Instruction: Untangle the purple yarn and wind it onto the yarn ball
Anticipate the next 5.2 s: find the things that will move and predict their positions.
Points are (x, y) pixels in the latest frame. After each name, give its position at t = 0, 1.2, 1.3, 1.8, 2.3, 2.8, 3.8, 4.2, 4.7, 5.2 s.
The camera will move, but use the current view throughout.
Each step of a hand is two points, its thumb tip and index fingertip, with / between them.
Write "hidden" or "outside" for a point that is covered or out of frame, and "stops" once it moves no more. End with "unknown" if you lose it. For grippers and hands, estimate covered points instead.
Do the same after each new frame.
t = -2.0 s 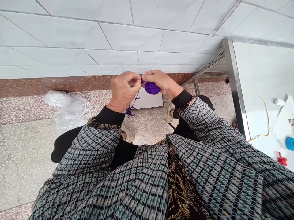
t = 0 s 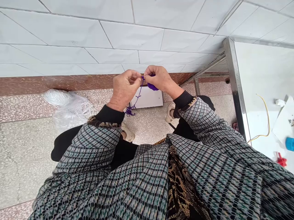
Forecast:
purple yarn ball: (153, 86) (150, 80) (151, 86) (151, 85) (152, 85) (155, 84) (147, 92) (158, 83) (155, 87) (154, 88)
tangled purple yarn strand: (138, 97) (139, 98) (136, 97) (138, 97) (137, 96) (138, 96) (133, 102) (132, 101) (131, 104) (132, 105)
left hand: (139, 79)/(139, 78) (138, 82)/(136, 84) (138, 78)/(136, 79) (139, 77)/(138, 79) (142, 78)/(139, 78) (135, 70)/(132, 73) (140, 73)/(135, 82) (140, 71)/(135, 78) (139, 79)/(139, 79) (140, 82)/(139, 83)
right hand: (143, 78)/(144, 79) (144, 80)/(143, 81) (142, 78)/(143, 80) (143, 78)/(143, 80) (142, 78)/(142, 80) (143, 74)/(145, 78) (144, 75)/(146, 79) (148, 72)/(144, 71) (131, 70)/(141, 79) (142, 81)/(144, 83)

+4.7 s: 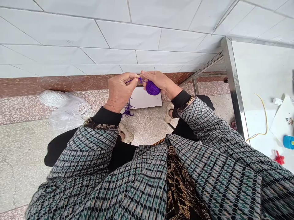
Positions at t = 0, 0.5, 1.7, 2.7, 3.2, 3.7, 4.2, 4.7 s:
tangled purple yarn strand: (129, 104) (130, 105) (136, 97) stops
right hand: (129, 70)/(139, 79) (140, 81)/(142, 83) (139, 79)/(142, 81) (140, 78)/(143, 79) (136, 78)/(140, 79) (140, 80)/(142, 82) (139, 79)/(142, 81) (134, 79)/(142, 81)

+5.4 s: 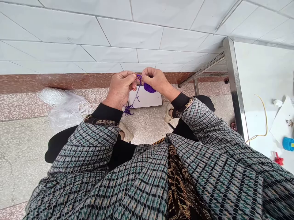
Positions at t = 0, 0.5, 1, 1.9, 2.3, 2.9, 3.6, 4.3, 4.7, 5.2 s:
purple yarn ball: (150, 87) (151, 88) (150, 88) (152, 88) (152, 89) (152, 89) (151, 81) stops
left hand: (138, 76)/(135, 78) (137, 79)/(137, 80) (140, 77)/(137, 80) (138, 81)/(138, 82) (139, 80)/(139, 82) (140, 81)/(138, 84) (138, 85)/(138, 84) (139, 87)/(139, 86) (140, 88)/(140, 87) (139, 84)/(137, 83)
right hand: (140, 77)/(141, 78) (137, 76)/(141, 79) (138, 80)/(141, 81) (138, 80)/(143, 82) (137, 80)/(143, 82) (139, 81)/(143, 83) (144, 79)/(141, 80) (143, 81)/(140, 85) (144, 82)/(143, 86) (145, 81)/(144, 85)

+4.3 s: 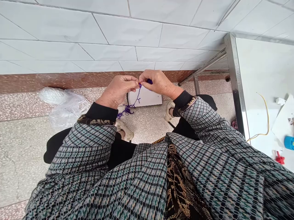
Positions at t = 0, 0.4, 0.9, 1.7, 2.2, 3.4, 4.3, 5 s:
left hand: (138, 86)/(138, 85) (139, 86)/(139, 86) (139, 82)/(137, 81) (146, 84)/(138, 85) (141, 82)/(137, 84) (136, 84)/(138, 84) (137, 82)/(137, 80) (140, 80)/(139, 80)

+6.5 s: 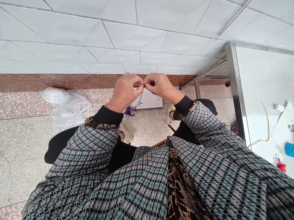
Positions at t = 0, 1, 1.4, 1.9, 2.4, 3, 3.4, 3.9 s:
purple yarn ball: (153, 84) (153, 90) (153, 90) (153, 90) (153, 90) (153, 86) (156, 84) (153, 88)
tangled purple yarn strand: (139, 101) (137, 98) (138, 100) (137, 98) (137, 98) (137, 101) (135, 99) (133, 98)
left hand: (139, 86)/(141, 86) (142, 82)/(141, 82) (139, 84)/(140, 85) (139, 83)/(140, 82) (141, 83)/(141, 84) (146, 90)/(147, 86) (144, 84)/(143, 87) (140, 80)/(140, 81)
right hand: (146, 85)/(145, 87) (143, 81)/(145, 83) (144, 82)/(144, 84) (143, 80)/(144, 82) (143, 80)/(143, 82) (144, 72)/(145, 76) (144, 64)/(149, 74) (138, 79)/(144, 82)

